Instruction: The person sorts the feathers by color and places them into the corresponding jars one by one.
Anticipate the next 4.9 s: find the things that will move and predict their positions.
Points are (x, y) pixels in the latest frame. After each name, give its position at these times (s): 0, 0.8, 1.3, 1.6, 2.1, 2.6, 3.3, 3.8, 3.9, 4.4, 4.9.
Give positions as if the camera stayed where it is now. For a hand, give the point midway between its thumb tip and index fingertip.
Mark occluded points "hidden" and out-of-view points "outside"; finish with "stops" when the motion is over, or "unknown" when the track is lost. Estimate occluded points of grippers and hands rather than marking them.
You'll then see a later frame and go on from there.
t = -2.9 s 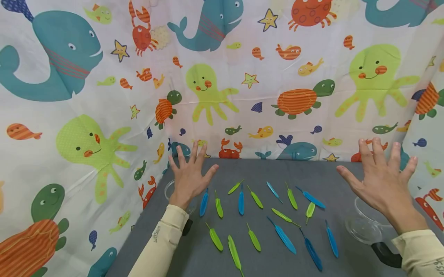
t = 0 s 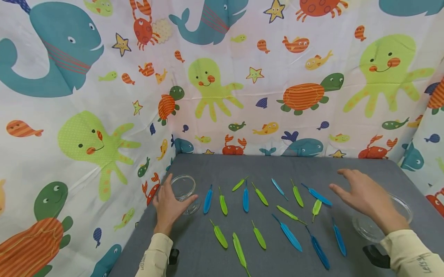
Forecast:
blue feather: (319, 196) (319, 196) (319, 196) (319, 196) (319, 196) (319, 196) (314, 191) (313, 190) (313, 190) (312, 184) (299, 175)
right hand: (334, 180) (320, 184) (318, 186) (319, 188) (319, 191) (318, 191) (319, 192) (319, 192) (319, 192) (315, 189) (300, 179)

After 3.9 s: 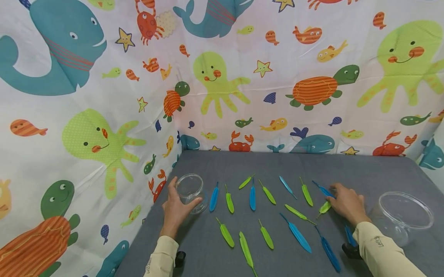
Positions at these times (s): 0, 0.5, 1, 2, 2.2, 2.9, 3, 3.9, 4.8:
blue feather: (325, 191) (323, 185) (310, 175) (277, 172) (271, 171) (250, 172) (244, 172) (214, 175) (194, 177)
right hand: (329, 192) (326, 188) (310, 178) (278, 175) (272, 176) (252, 179) (246, 179) (217, 183) (197, 185)

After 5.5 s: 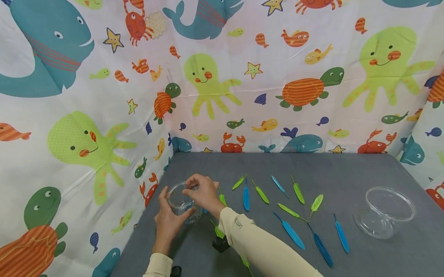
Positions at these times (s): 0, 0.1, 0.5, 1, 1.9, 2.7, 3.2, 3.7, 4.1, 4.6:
right hand: (187, 187) (188, 186) (194, 183) (211, 180) (260, 187) (290, 196) (318, 205) (333, 218) (339, 223) (339, 226)

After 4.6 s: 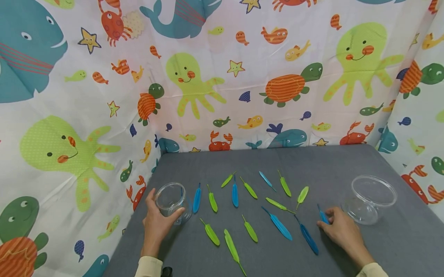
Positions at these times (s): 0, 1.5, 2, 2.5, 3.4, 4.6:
blue feather: (324, 218) (309, 195) (291, 187) (269, 177) (227, 169) (189, 175)
right hand: (323, 216) (309, 194) (289, 182) (268, 174) (226, 166) (188, 173)

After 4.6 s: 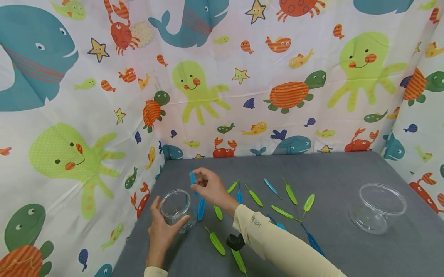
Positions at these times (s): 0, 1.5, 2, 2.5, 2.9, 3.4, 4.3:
blue feather: (194, 181) (175, 215) stops
right hand: (193, 179) (188, 187) (213, 187) (227, 186) (241, 185) (265, 179) (272, 187)

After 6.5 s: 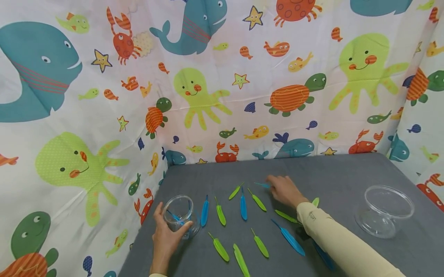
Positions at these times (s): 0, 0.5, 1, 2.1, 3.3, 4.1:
small light blue feather: (264, 185) (254, 185) (240, 184) (213, 181) (192, 185) (185, 218)
right hand: (268, 184) (257, 185) (243, 186) (215, 185) (194, 190) (187, 194)

